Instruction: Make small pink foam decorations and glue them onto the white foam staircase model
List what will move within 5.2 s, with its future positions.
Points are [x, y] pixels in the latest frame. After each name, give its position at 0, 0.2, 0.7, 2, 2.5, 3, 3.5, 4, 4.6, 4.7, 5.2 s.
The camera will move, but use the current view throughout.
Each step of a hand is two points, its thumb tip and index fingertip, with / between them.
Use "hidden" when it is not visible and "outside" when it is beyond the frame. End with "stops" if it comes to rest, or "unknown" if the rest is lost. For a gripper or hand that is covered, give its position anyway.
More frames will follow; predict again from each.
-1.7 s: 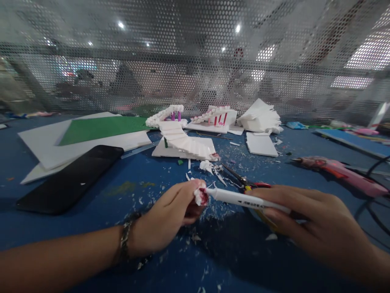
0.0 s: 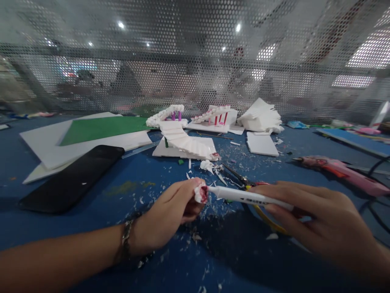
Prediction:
small pink-and-white foam piece: [201, 193] [200, 194] [200, 182] [202, 182] [203, 183] [203, 183] [202, 182] [202, 179] [200, 179] stops
white marker pen with pink tip: [256, 199] [256, 200] [250, 198] [254, 195] [255, 191] [257, 191] [254, 197] [255, 195] [254, 192] [253, 192] [247, 193]
left hand: [199, 182]/[191, 202] [199, 180]/[188, 200] [195, 173]/[196, 189] [197, 176]/[202, 186] [198, 175]/[200, 184] [199, 176]/[200, 186] [197, 174]/[199, 185] [195, 173]/[198, 183] [192, 172]/[197, 181] stops
right hand: [260, 202]/[243, 195] [263, 204]/[245, 200] [254, 202]/[238, 197] [255, 200]/[241, 193] [256, 199]/[240, 192] [256, 199]/[242, 192] [256, 202]/[240, 196] [256, 202]/[241, 197] [254, 198]/[239, 192] [254, 198]/[239, 192] [249, 200]/[236, 193]

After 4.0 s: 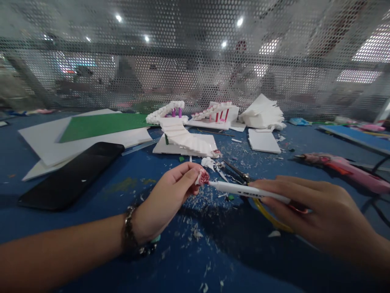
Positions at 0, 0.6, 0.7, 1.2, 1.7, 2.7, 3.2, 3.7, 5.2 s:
white marker pen with pink tip: [257, 193] [256, 189] [255, 189] [249, 191] [251, 183] [253, 186] [253, 184] [257, 186] [252, 191]
left hand: [196, 170]/[199, 180] [193, 169]/[198, 178] [193, 169]/[198, 179] [193, 169]/[195, 179] [196, 172]/[204, 173] [203, 172]/[207, 168] [205, 175]/[211, 173] [199, 170]/[206, 180] [197, 174]/[199, 189]
right hand: [259, 200]/[243, 194] [256, 196]/[241, 189] [257, 195]/[241, 189] [252, 197]/[238, 191] [253, 190]/[241, 185] [253, 191]/[241, 188] [252, 190]/[242, 191] [258, 191]/[246, 192] [255, 199]/[240, 191]

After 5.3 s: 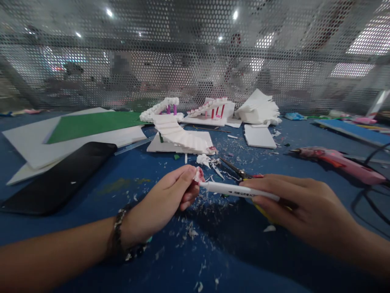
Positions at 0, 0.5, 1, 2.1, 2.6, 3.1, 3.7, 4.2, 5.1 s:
small pink-and-white foam piece: [199, 175] [199, 176] [199, 173] [195, 174] [186, 166] [187, 169] [189, 173] [191, 175] [200, 175]
white marker pen with pink tip: [246, 192] [248, 185] [247, 187] [247, 187] [251, 172] [247, 182] [246, 183] [245, 185] [249, 180]
left hand: [191, 170]/[193, 187] [192, 170]/[194, 188] [192, 168]/[192, 187] [191, 168]/[190, 189] [184, 163]/[185, 182] [182, 159]/[190, 180] [185, 163]/[202, 166] [186, 165]/[202, 167] [197, 173]/[201, 172]
right hand: [250, 196]/[234, 190] [252, 194]/[236, 189] [251, 195]/[234, 191] [252, 194]/[234, 187] [252, 178]/[241, 174] [248, 187]/[235, 182] [247, 189]/[233, 185] [246, 193]/[233, 189] [246, 185]/[235, 181]

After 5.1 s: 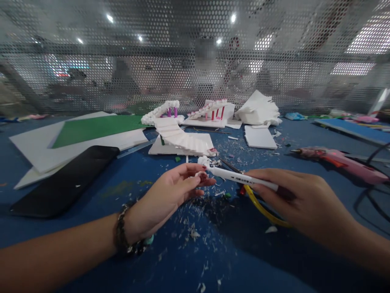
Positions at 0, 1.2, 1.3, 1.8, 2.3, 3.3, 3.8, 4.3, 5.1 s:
small pink-and-white foam piece: [200, 177] [202, 175] [202, 175] [203, 175] [203, 174] [202, 169] [202, 172] [201, 173] [190, 167]
white marker pen with pink tip: [250, 181] [250, 182] [250, 184] [251, 182] [250, 182] [250, 179] [253, 182] [251, 188] [260, 170]
left hand: [198, 175]/[202, 173] [199, 174]/[202, 171] [199, 174]/[201, 172] [199, 176]/[207, 169] [199, 176]/[206, 171] [199, 174]/[206, 165] [197, 175]/[204, 178] [198, 173]/[204, 175] [187, 165]/[188, 176]
right hand: [246, 186]/[236, 182] [250, 188]/[239, 184] [251, 190]/[238, 185] [249, 189]/[237, 184] [249, 189]/[237, 184] [248, 185]/[239, 181] [251, 187]/[240, 184] [250, 191]/[239, 191] [261, 177]/[249, 176]

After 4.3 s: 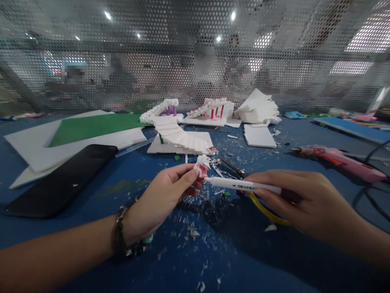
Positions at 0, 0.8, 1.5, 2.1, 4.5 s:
small pink-and-white foam piece: [200, 172] [189, 166] [194, 170] [197, 177] [191, 182]
white marker pen with pink tip: [251, 186] [260, 169] [237, 138] [233, 143] [233, 143]
pink hot glue gun: [333, 157] [333, 157] [333, 157] [333, 157] [312, 124]
left hand: [198, 172]/[204, 174] [186, 163]/[188, 175] [189, 165]/[193, 177] [198, 173]/[199, 172] [190, 186]/[193, 185]
right hand: [250, 190]/[239, 189] [261, 175]/[249, 175] [240, 146]/[227, 143] [194, 192]/[184, 170] [301, 147]/[306, 148]

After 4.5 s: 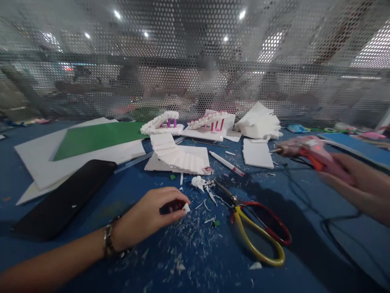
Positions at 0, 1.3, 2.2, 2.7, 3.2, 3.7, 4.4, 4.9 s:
small pink-and-white foam piece: [183, 208] [171, 209] [176, 179] [201, 166] [202, 166] [204, 169] stops
pink hot glue gun: [310, 150] [225, 148] [235, 144] [281, 164] [277, 166] stops
left hand: [181, 212]/[184, 210] [167, 209]/[173, 209] [172, 182]/[175, 179] [196, 170]/[197, 166] [200, 170]/[198, 171] [200, 173]/[197, 173] [197, 172]/[198, 173] [195, 175]/[197, 174]
right hand: [296, 175]/[302, 174] [229, 161]/[228, 153] [231, 160]/[236, 150] [274, 180]/[277, 183] [274, 185]/[271, 179] stops

